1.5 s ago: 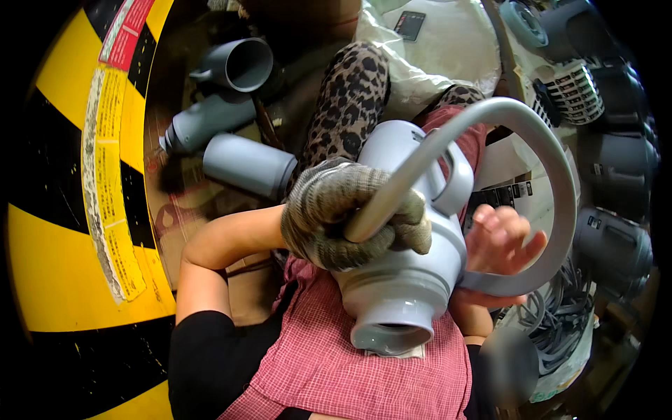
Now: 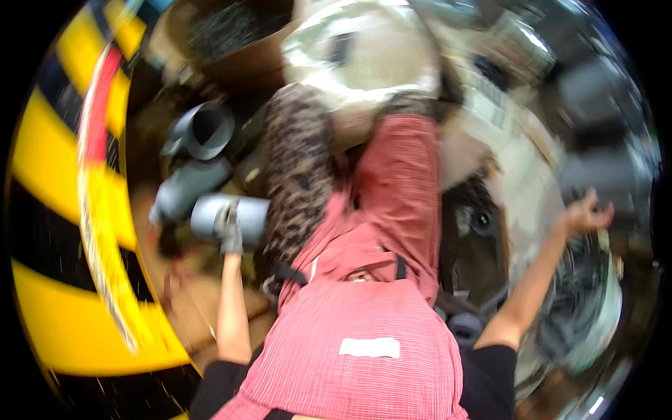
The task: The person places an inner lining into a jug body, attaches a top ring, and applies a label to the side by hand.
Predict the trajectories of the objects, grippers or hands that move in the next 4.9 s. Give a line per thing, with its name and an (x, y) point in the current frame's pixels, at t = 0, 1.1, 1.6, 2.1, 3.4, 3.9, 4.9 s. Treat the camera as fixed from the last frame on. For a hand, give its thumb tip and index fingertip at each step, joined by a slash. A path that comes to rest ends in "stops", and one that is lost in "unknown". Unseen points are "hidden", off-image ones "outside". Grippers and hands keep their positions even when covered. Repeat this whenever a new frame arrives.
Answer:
gray plastic jug body: (231, 219) (267, 194) (242, 304) (177, 148) (361, 150) (354, 197) (379, 177)
translucent white ring: hidden hidden hidden hidden (376, 46) (378, 202) (387, 174)
left hand: (228, 201)/(231, 195) (222, 208)/(232, 198) (233, 182)/(192, 191) (208, 17)/(200, 47) (361, 238)/(363, 150) (330, 181)/(328, 118) (393, 203)/(373, 144)
right hand: (588, 180)/(604, 195) (317, 268)/(238, 131) (301, 333)/(273, 299) (256, 235)/(203, 153) (384, 45)/(382, 51) (414, 200)/(419, 198) (397, 171)/(385, 136)

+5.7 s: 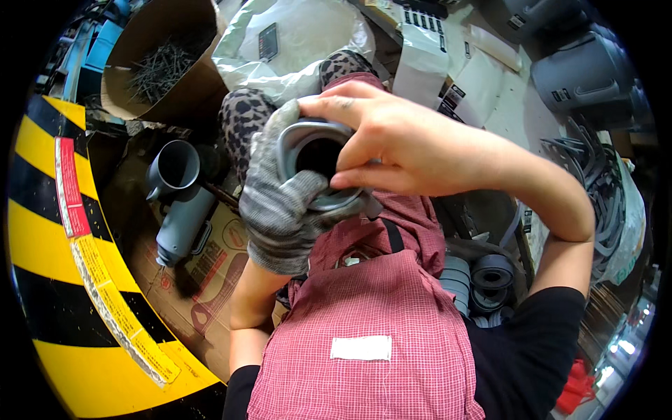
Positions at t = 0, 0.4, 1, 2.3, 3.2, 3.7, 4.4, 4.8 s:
gray plastic jug body: (315, 163) (332, 152) (308, 143) (301, 154) (312, 149) (314, 149) (314, 150) (311, 140)
translucent white ring: (319, 163) (336, 164) hidden hidden hidden hidden hidden hidden
rectangular black and silver label: hidden hidden hidden (472, 62) (369, 205) (344, 202) (343, 216) hidden
left hand: (338, 185)/(296, 115) (351, 199)/(333, 167) (267, 69)/(256, 49) (257, 59)/(269, 49) (330, 240)/(302, 178) (339, 215)/(343, 193) (249, 70)/(255, 53) (240, 59)/(262, 44)
right hand: (343, 187)/(345, 170) (408, 107)/(389, 95) (506, 62)/(508, 42) (476, 64)/(481, 58) (377, 191)/(374, 165) (351, 189)/(369, 177) (445, 44)/(442, 32) (445, 41)/(441, 29)

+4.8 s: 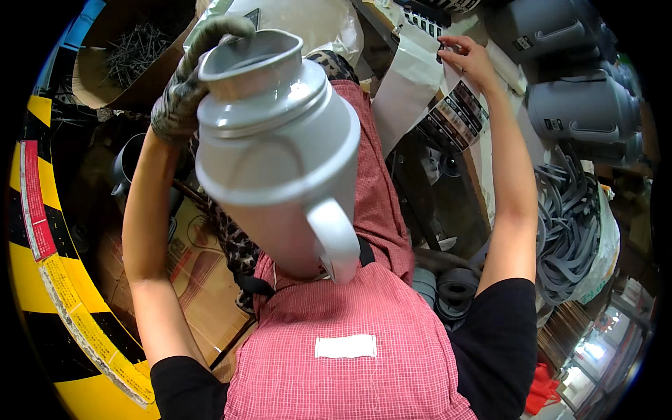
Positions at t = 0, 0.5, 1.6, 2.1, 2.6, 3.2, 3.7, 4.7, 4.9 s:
gray plastic jug body: (281, 163) (275, 161) (278, 157) (273, 158) (280, 155) (282, 158) (257, 151) (366, 179) (378, 187)
narrow black label: (442, 50) (440, 53) (344, 105) (264, 110) (265, 102) (244, 109) (209, 99) (250, 170) (261, 185)
gray threaded base cap: hidden hidden hidden hidden hidden hidden (426, 283) (526, 280) (509, 280)
left hand: (204, 63)/(234, 41) (211, 56)/(216, 56) (223, 131)/(234, 117) (248, 106)/(246, 113) (250, 100)/(240, 106) (250, 95)/(221, 67) (234, 35)/(250, 16) (261, 124)/(273, 112) (270, 131)/(283, 121)
right hand: (441, 50)/(439, 36) (445, 50)/(447, 45) (362, 101)/(362, 92) (273, 104)/(278, 96) (269, 96)/(279, 89) (357, 107)/(357, 91) (447, 280)/(450, 276) (490, 331)/(514, 303) (460, 342)/(486, 324)

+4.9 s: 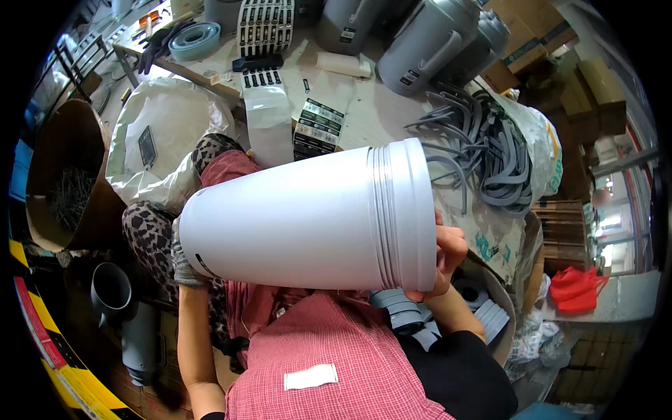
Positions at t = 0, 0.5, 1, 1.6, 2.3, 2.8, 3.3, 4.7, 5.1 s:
gray plastic jug body: (294, 223) (260, 216) (198, 268) (179, 277) (156, 293) (216, 313) (219, 311) (327, 107) (437, 73)
narrow black label: (205, 266) (187, 286) hidden hidden hidden hidden hidden hidden hidden
gray threaded base cap: (407, 215) (389, 174) (289, 241) (233, 235) hidden hidden hidden (275, 243) (387, 116)
gray U-shaped carry handle: (428, 168) (428, 168) (428, 168) (428, 102) (149, 151) (162, 195) (160, 193) (261, 195) (389, 66)
left hand: (191, 220)/(198, 208) (145, 255)/(147, 235) (83, 298)/(83, 271) (139, 360)/(105, 331) (231, 323)/(167, 325) (177, 298)/(172, 270) (181, 304)/(179, 290) (254, 219)/(237, 177) (292, 172)/(302, 166)
right hand: (406, 295)/(409, 263) (435, 235)/(410, 171) (457, 164)/(460, 149) (462, 159)/(474, 137) (223, 164)/(214, 127) (247, 204)/(236, 152) (257, 202)/(250, 148) (360, 180)/(370, 169) (414, 114)/(425, 116)

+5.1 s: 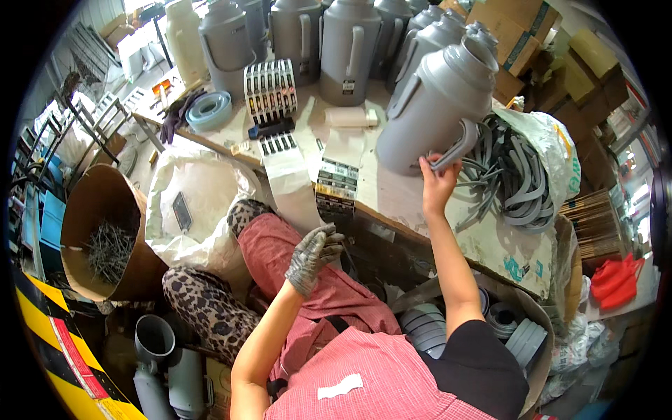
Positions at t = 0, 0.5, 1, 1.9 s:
gray plastic jug body: (436, 110) (432, 98) (415, 106) (415, 106)
rectangular black and silver label: (417, 167) (398, 149) (390, 134) (390, 134)
left hand: (317, 231)/(327, 223) (259, 257)/(269, 251) (233, 287)/(240, 280) (251, 286)/(256, 279)
right hand: (423, 155)/(433, 155) (395, 170)/(393, 155) (264, 202)/(256, 188) (198, 211)/(199, 211)

